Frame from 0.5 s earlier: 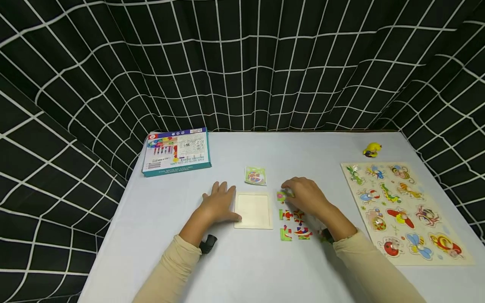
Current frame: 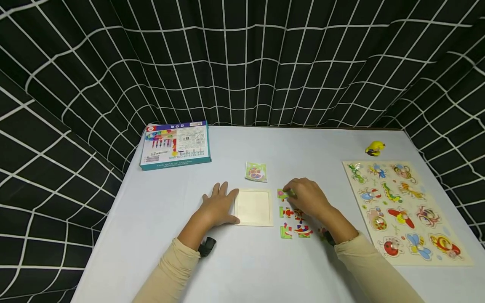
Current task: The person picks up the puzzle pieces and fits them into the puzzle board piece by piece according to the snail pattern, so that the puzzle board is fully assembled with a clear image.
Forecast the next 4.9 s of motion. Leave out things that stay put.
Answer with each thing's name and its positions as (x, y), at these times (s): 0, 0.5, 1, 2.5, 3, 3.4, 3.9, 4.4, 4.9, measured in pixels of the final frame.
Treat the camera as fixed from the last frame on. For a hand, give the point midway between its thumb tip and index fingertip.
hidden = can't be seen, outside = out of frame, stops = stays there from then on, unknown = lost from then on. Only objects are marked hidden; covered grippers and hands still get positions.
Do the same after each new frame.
green corner puzzle piece with pink flower: (283, 194) (266, 192) (243, 197) stops
green edge puzzle piece: hidden hidden hidden (291, 195) (254, 196) stops
right hand: (290, 196) (273, 193) (249, 198) (298, 196) (264, 198) (260, 199) (260, 200) (297, 195) (322, 198)

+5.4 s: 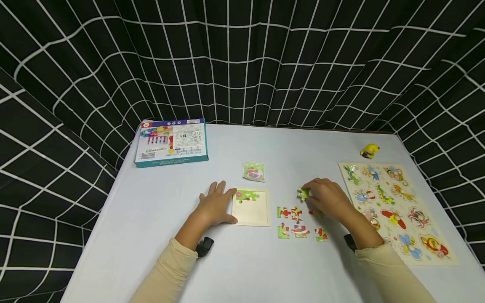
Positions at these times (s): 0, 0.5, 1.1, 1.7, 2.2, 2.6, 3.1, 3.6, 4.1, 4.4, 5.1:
green corner puzzle piece with white spots: (303, 194) (263, 197) stops
green and red edge puzzle piece: (283, 213) (283, 213) (282, 212) (282, 211) (283, 212) (283, 211) (248, 206) (241, 204) stops
right hand: (309, 195) (270, 198) (268, 197) (285, 208) (289, 213) (288, 213) (254, 206) (246, 206) (248, 205) (249, 207) (305, 212)

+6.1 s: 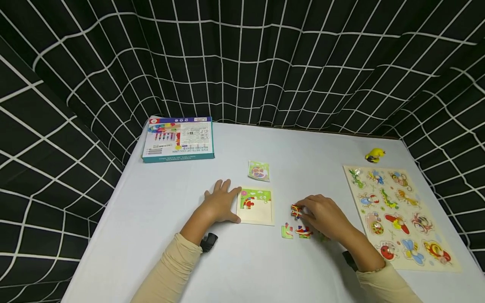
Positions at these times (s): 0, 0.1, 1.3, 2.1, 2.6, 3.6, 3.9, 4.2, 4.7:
red snail-shell center puzzle piece: (296, 210) (288, 209) (256, 204) stops
pale green edge puzzle piece with red tab: (319, 215) (319, 215) (319, 215) (321, 214) (320, 213) (277, 206) (266, 205) stops
right hand: (302, 212) (295, 210) (262, 207) (325, 215) (327, 217) (286, 208) (272, 208) (271, 207) (278, 214)

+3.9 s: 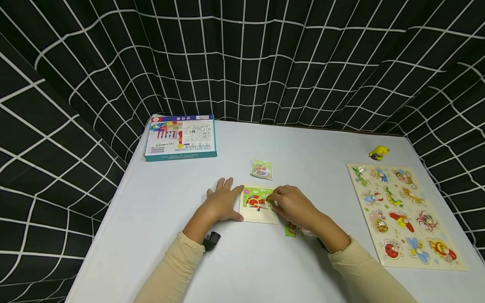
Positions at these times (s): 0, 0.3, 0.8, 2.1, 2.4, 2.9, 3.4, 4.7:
green corner puzzle piece with red marks: (290, 231) (290, 231) (290, 231) (265, 220) (250, 213) stops
right hand: (275, 206) (274, 206) (281, 212) (273, 221) (257, 216) (255, 213) (256, 213) (309, 232)

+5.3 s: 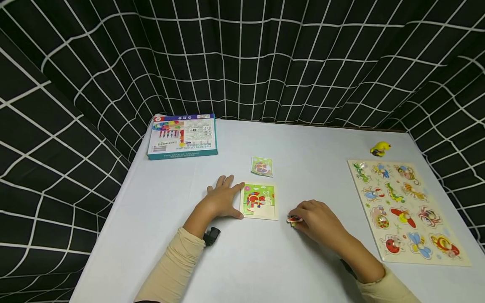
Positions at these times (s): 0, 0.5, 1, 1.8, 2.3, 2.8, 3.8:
red and purple striped puzzle piece: (294, 221) (262, 209) (258, 208) stops
red and green corner puzzle piece: (327, 227) (327, 227) (327, 227) (328, 228) (328, 228) (326, 229) (267, 210)
right hand: (297, 223) (266, 213) (261, 211) (288, 213) (328, 233) (327, 232) (275, 212)

